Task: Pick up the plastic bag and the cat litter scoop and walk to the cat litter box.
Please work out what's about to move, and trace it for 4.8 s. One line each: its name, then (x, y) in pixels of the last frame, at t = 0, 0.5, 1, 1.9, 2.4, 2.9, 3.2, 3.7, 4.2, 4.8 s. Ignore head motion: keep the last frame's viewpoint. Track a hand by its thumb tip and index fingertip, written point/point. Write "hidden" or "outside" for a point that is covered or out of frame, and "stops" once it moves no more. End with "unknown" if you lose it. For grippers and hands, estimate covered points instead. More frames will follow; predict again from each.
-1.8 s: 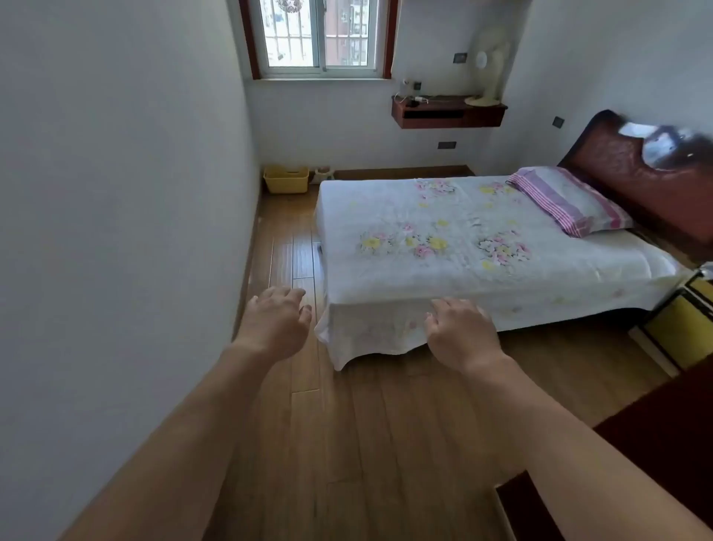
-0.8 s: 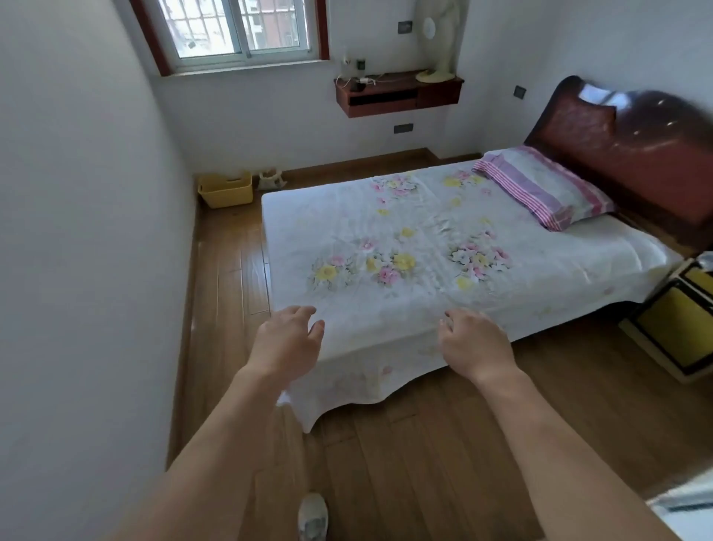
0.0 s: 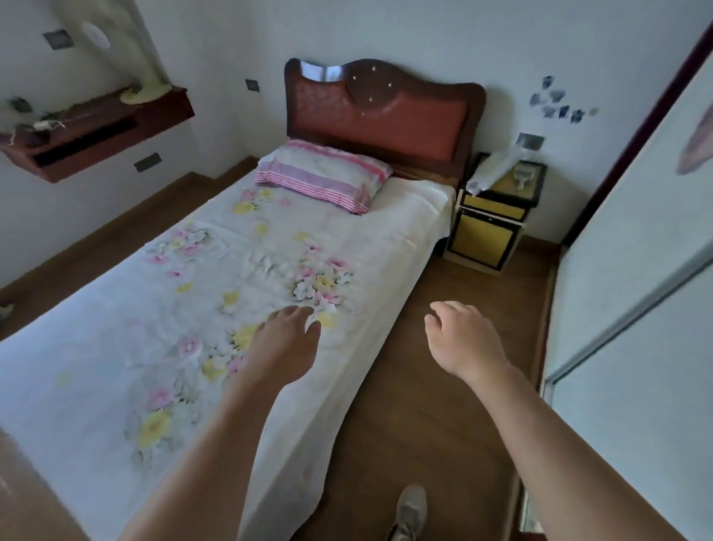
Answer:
clear plastic bag with yellow smiley: (492, 171) (492, 171) (492, 171) (492, 171) (492, 171) (495, 171) (491, 174) (495, 163) (498, 138) (485, 116)
pale blue slotted litter scoop: (522, 175) (522, 175) (522, 175) (522, 175) (522, 175) (524, 175) (524, 176) (523, 169) (531, 144) (516, 119)
left hand: (316, 320)/(312, 308) (390, 196)/(385, 188) (434, 151)/(433, 148) (497, 114)/(495, 117) (500, 141)/(497, 142) (491, 167)/(482, 164) (486, 172)/(483, 171) (491, 161)/(490, 161) (494, 136)/(493, 136) (482, 117)/(481, 119)
right hand: (432, 312)/(432, 304) (477, 202)/(479, 200) (496, 162)/(501, 165) (540, 123)/(541, 128) (532, 146)/(535, 152) (521, 177)/(527, 185) (519, 182)/(520, 185) (526, 175)/(523, 176) (532, 151)/(529, 153) (523, 126)/(521, 129)

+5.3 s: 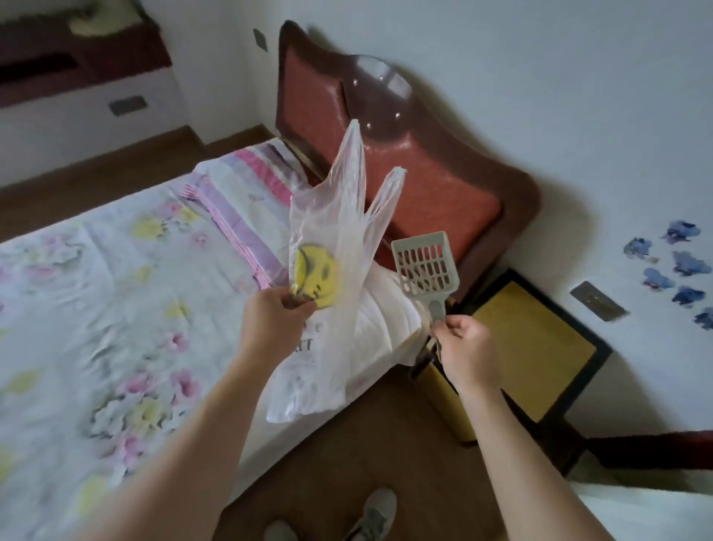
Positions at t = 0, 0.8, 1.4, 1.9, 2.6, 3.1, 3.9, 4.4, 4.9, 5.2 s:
clear plastic bag with yellow smiley: (328, 288) outside hidden hidden hidden hidden hidden outside outside outside
pale blue slotted litter scoop: (428, 277) outside outside hidden hidden hidden hidden outside outside outside
left hand: (313, 302)/(309, 312) outside unknown
right hand: (438, 320)/(433, 325) outside outside unknown

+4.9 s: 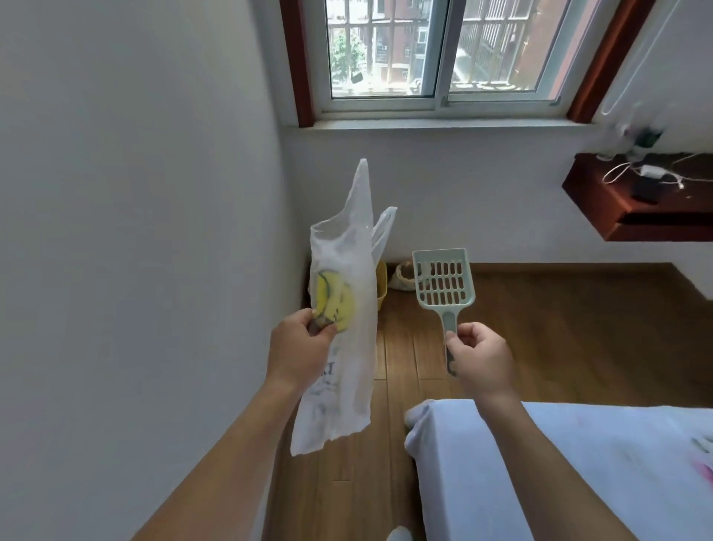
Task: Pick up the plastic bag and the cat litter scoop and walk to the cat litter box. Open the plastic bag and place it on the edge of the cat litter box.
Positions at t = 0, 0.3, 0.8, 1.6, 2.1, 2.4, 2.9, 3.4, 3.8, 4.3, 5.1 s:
clear plastic bag with yellow smiley: (341, 315) (351, 247) (357, 185) (360, 165) (347, 177) (348, 193) (344, 252) (347, 281) (346, 283) (346, 284) (338, 280)
pale blue slotted litter scoop: (444, 290) (432, 235) (416, 189) (389, 164) (372, 176) (369, 191) (358, 247) (361, 280) (363, 290) stops
left hand: (336, 323)/(336, 321) (346, 253)/(344, 254) (353, 186)/(352, 187) (359, 166)/(358, 165) (347, 179)/(345, 182) (348, 195)/(347, 196) (344, 255)/(344, 257) (347, 284)/(346, 289) (347, 286)/(345, 289) (346, 287)/(344, 292) (338, 282)/(335, 287)
right hand: (448, 330)/(447, 336) (436, 258)/(434, 263) (415, 196)/(414, 200) (400, 161)/(399, 163) (384, 173)/(384, 175) (381, 187)/(381, 188) (369, 248)/(369, 250) (365, 283)/(366, 286) (365, 294)/(365, 295) (365, 288)/(366, 288) (335, 267)/(334, 266)

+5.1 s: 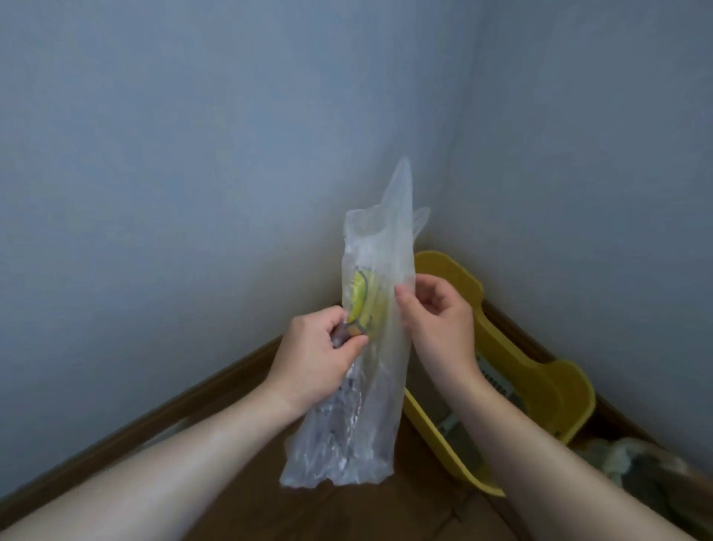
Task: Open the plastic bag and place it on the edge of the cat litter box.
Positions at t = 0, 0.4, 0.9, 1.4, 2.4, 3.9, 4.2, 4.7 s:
clear plastic bag with yellow smiley: (371, 329) (286, 341) (312, 398) (297, 427) (303, 423) (282, 371) (285, 383) (292, 388)
left hand: (366, 334)/(344, 341) (279, 346)/(260, 343) (294, 330)/(288, 323) (324, 347)/(319, 342) (300, 393)/(316, 359) (274, 354)/(275, 340) (293, 364)/(298, 337) (301, 387)/(297, 328)
right hand: (400, 284)/(403, 282) (319, 295)/(324, 300) (348, 354)/(348, 359) (337, 330)/(336, 317) (332, 307)/(341, 318) (307, 325)/(296, 308) (292, 330)/(283, 332) (310, 352)/(299, 333)

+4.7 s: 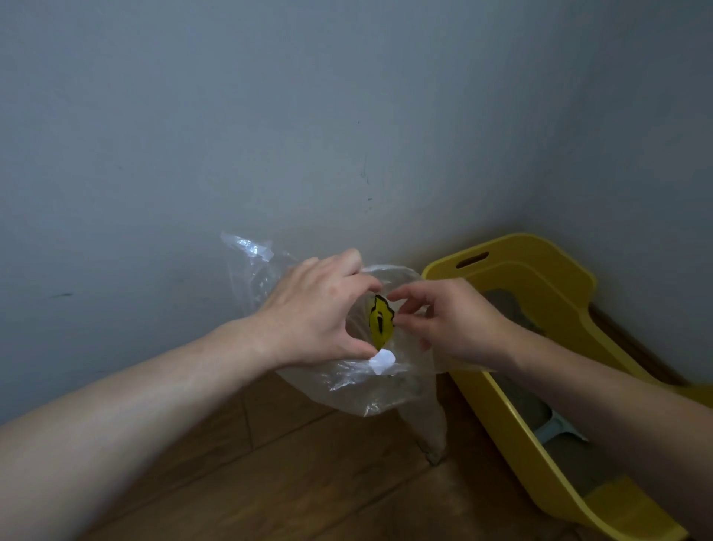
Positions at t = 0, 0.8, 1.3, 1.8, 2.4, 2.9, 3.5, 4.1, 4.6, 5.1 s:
clear plastic bag with yellow smiley: (368, 351) (361, 359) (373, 373) (379, 398) (367, 358) (351, 380) (368, 385) (360, 396) stops
left hand: (381, 349)/(381, 283) (359, 343)/(341, 258) (350, 380)/(373, 318) (375, 357)/(369, 344) (351, 318)/(360, 315) (336, 315)/(343, 317) (364, 412)/(376, 334) (367, 386)/(382, 345) (355, 336)/(377, 337) (362, 342)/(369, 333)
right hand: (392, 313)/(381, 292) (385, 337)/(396, 337) (396, 334)/(397, 340) (395, 338)/(392, 339) (403, 375)/(404, 375) (394, 382)/(376, 362) (384, 417)/(380, 336) (402, 439)/(382, 342) (404, 436)/(386, 332) (409, 403)/(414, 312)

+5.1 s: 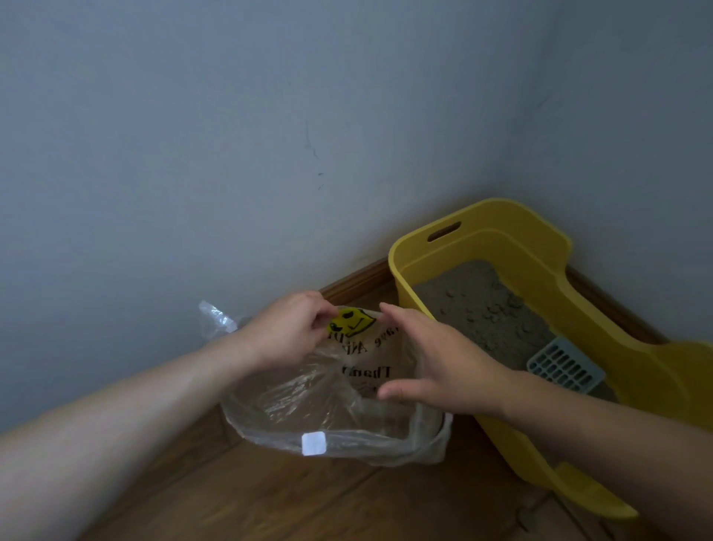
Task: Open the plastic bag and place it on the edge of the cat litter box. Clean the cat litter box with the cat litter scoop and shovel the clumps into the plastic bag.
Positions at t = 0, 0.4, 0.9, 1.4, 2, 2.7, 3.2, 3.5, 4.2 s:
clear plastic bag with yellow smiley: (332, 388) (368, 396) (380, 396) (382, 393) (381, 395) (385, 380) (386, 380) (381, 373) (386, 372)
pale blue slotted litter scoop: (563, 369) (563, 369) (563, 369) (565, 371) (526, 327) (501, 337) (537, 406) (499, 385) (450, 320)
left hand: (327, 328)/(335, 318) (382, 332)/(376, 298) (406, 322)/(396, 285) (409, 318)/(400, 280) (411, 324)/(404, 285) (424, 312)/(425, 274) (432, 319)/(431, 289) (419, 311)/(428, 287) (416, 310)/(432, 291)
right hand: (372, 391)/(375, 293) (464, 345)/(474, 309) (508, 381)/(536, 407) (509, 381)/(530, 398) (513, 366)/(530, 366) (524, 379)/(525, 372) (580, 420)/(584, 418) (527, 401)/(530, 403) (463, 338)/(467, 347)

